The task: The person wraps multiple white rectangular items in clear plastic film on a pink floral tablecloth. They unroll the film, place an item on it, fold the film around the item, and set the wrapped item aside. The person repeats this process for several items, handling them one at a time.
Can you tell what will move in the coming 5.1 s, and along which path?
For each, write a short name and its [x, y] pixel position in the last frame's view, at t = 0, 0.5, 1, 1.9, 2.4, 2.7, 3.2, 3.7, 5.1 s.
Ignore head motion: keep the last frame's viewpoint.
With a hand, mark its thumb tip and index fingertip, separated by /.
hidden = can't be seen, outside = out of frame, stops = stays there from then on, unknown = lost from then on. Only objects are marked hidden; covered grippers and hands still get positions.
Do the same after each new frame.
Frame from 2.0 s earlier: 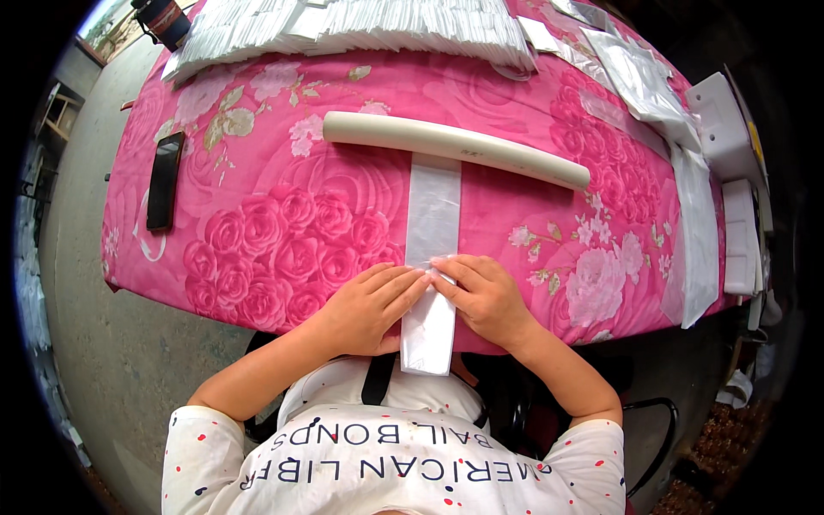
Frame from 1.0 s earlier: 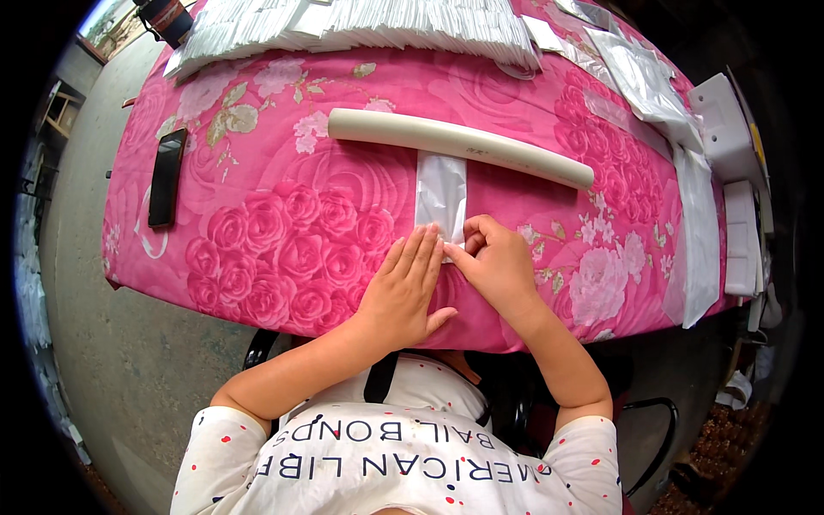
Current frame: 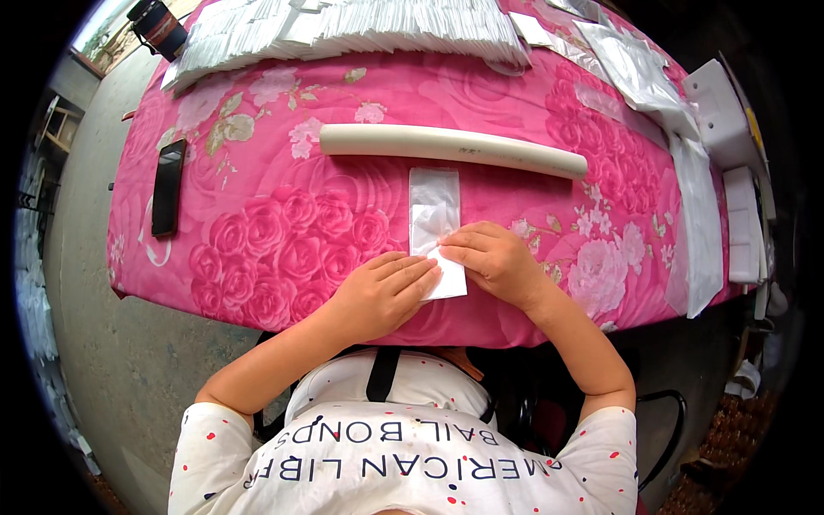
small folded white plastic piece: [435, 234] [430, 229] [433, 223] [443, 229] [406, 225] [405, 245] [404, 286] [540, 26] [524, 12]
left hand: [416, 300]/[438, 269] [415, 258]/[400, 207] [416, 259]/[435, 224] [462, 284]/[434, 197] [358, 333]/[369, 325] [320, 337]/[331, 332] [381, 312]/[382, 283] [345, 287]/[354, 257] [342, 288]/[354, 260]
right hand: [459, 261]/[447, 249] [454, 243]/[455, 244] [452, 236]/[457, 249] [460, 260]/[475, 249] [382, 242]/[395, 189] [303, 345]/[295, 296] [428, 282]/[401, 253] [535, 36]/[549, 33] [669, 94]/[672, 104]

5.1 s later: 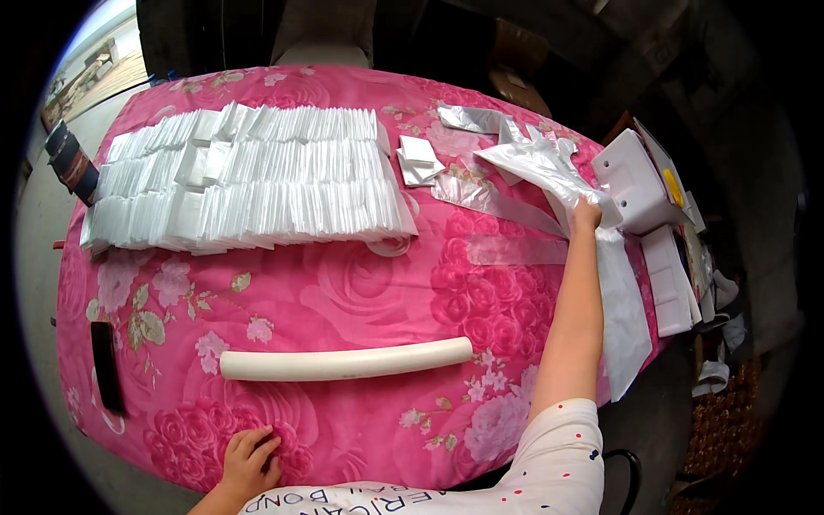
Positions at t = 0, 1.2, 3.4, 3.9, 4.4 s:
white plastic apron sheet: [547, 174] [710, 304] hidden [538, 245] [506, 187]
left hand: [273, 461]/[277, 443] [354, 467]/[346, 449] unknown

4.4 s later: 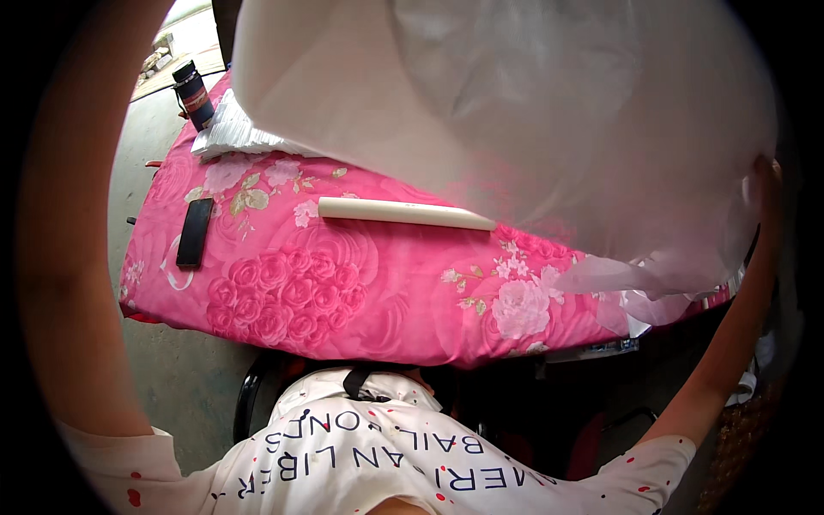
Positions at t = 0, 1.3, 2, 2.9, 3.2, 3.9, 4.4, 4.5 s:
cream plastic pipe: [407, 214] [407, 214] [422, 189] [411, 261] stops
white plastic apron sheet: [515, 129] [420, 286] [422, 274] [382, 269] [381, 270] [411, 259] stops
right hand: [733, 158]/[725, 160] [447, 212]/[450, 210] [416, 212]/[427, 191] [406, 281]/[429, 275] [442, 245]/[459, 230] [553, 232]/[551, 232] [571, 212]/[576, 198] [567, 210]/[573, 197]

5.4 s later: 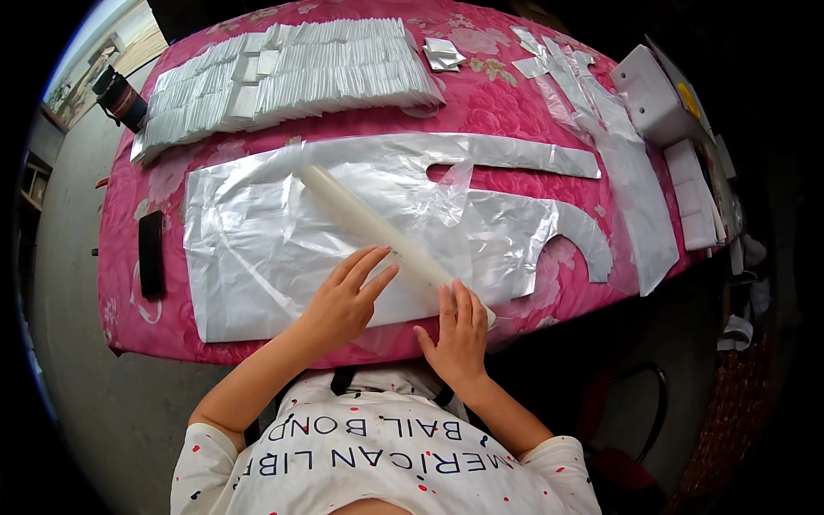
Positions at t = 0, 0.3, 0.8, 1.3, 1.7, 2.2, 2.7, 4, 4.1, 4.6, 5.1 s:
cream plastic pipe: [394, 245] [378, 251] [311, 259] [177, 265] [179, 253] [169, 266] [167, 267] [252, 220] [285, 244] [349, 255] [281, 265]
white plastic apron sheet: [367, 232] [367, 232] [387, 234] [382, 239] [378, 229] stops
left hand: [370, 298]/[396, 266] [390, 285]/[423, 269] [325, 258]/[324, 231] [196, 281]/[171, 232] [180, 277]/[155, 218] [167, 290]/[143, 236] [167, 290]/[143, 235] [257, 267]/[226, 200] [322, 285]/[290, 225] [276, 250]/[262, 214] [247, 258]/[227, 224]
right hand: [423, 327]/[442, 288] [420, 329]/[432, 296] [494, 308]/[493, 292] [589, 203]/[586, 189] [431, 250]/[458, 243] [486, 200]/[479, 219] [473, 220]/[467, 220] [501, 133]/[503, 121] [458, 169]/[458, 160] [381, 323]/[380, 276] [281, 296]/[273, 247]

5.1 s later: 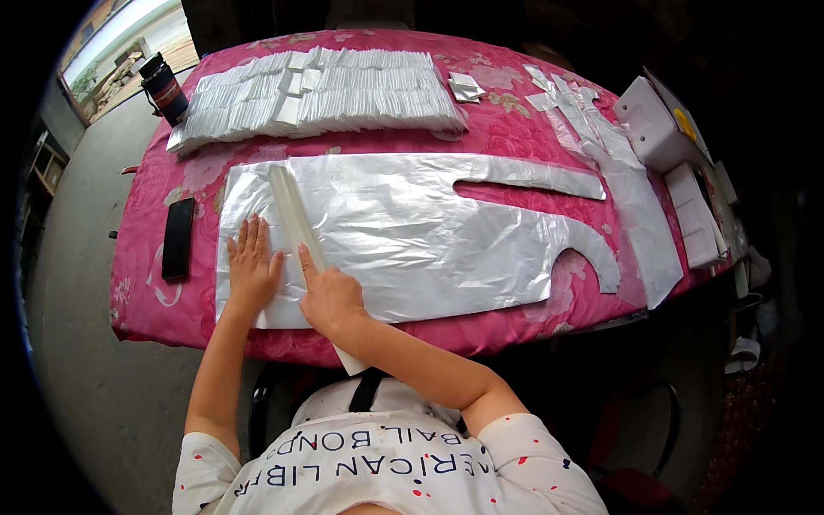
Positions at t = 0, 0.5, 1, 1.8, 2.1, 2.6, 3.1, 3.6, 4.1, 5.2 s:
cream plastic pipe: [310, 264] [479, 245] [607, 272] [514, 228] [606, 251] [446, 252] [442, 256] [451, 259] [457, 253] [458, 269]
clear plastic film: hidden hidden hidden hidden hidden hidden hidden [608, 262] [500, 276] [456, 259]
right hand: [308, 293]/[306, 244] [470, 270]/[489, 226] [600, 277]/[621, 254] [511, 255]/[522, 212] [601, 259]/[618, 231] [444, 291]/[474, 243] [454, 283]/[458, 249] [598, 258]/[601, 248] [484, 290]/[489, 280] [453, 367]/[470, 360]

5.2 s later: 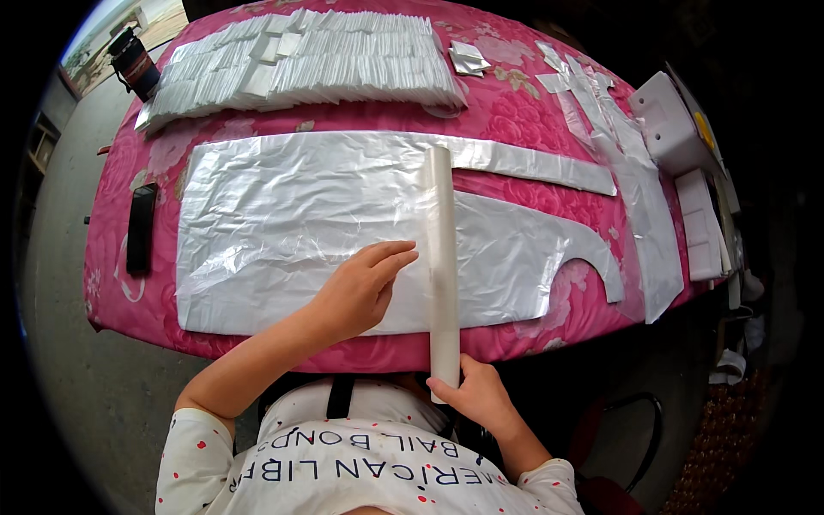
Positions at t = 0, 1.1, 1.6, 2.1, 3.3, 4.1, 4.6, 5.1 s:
cream plastic pipe: [443, 270] [441, 266] [441, 266] [441, 266] [268, 261] [203, 257] [254, 243] [306, 305]
clear plastic film: [442, 257] [451, 219] [520, 179] [351, 211] [267, 234] [199, 241] [254, 226] [317, 283]
left hand: [387, 279]/[416, 254] [420, 285]/[421, 241] [421, 285]/[422, 242] [431, 281]/[426, 241] [150, 319]/[154, 265] [234, 373]/[180, 327] [240, 383]/[287, 341] [268, 372]/[305, 379]
right hand: [429, 381]/[449, 371] [465, 157]/[448, 159] [626, 133]/[613, 106] [241, 254]/[245, 227] [274, 304]/[256, 266] [188, 221]/[197, 167] [234, 185]/[248, 165] [353, 194]/[367, 183]

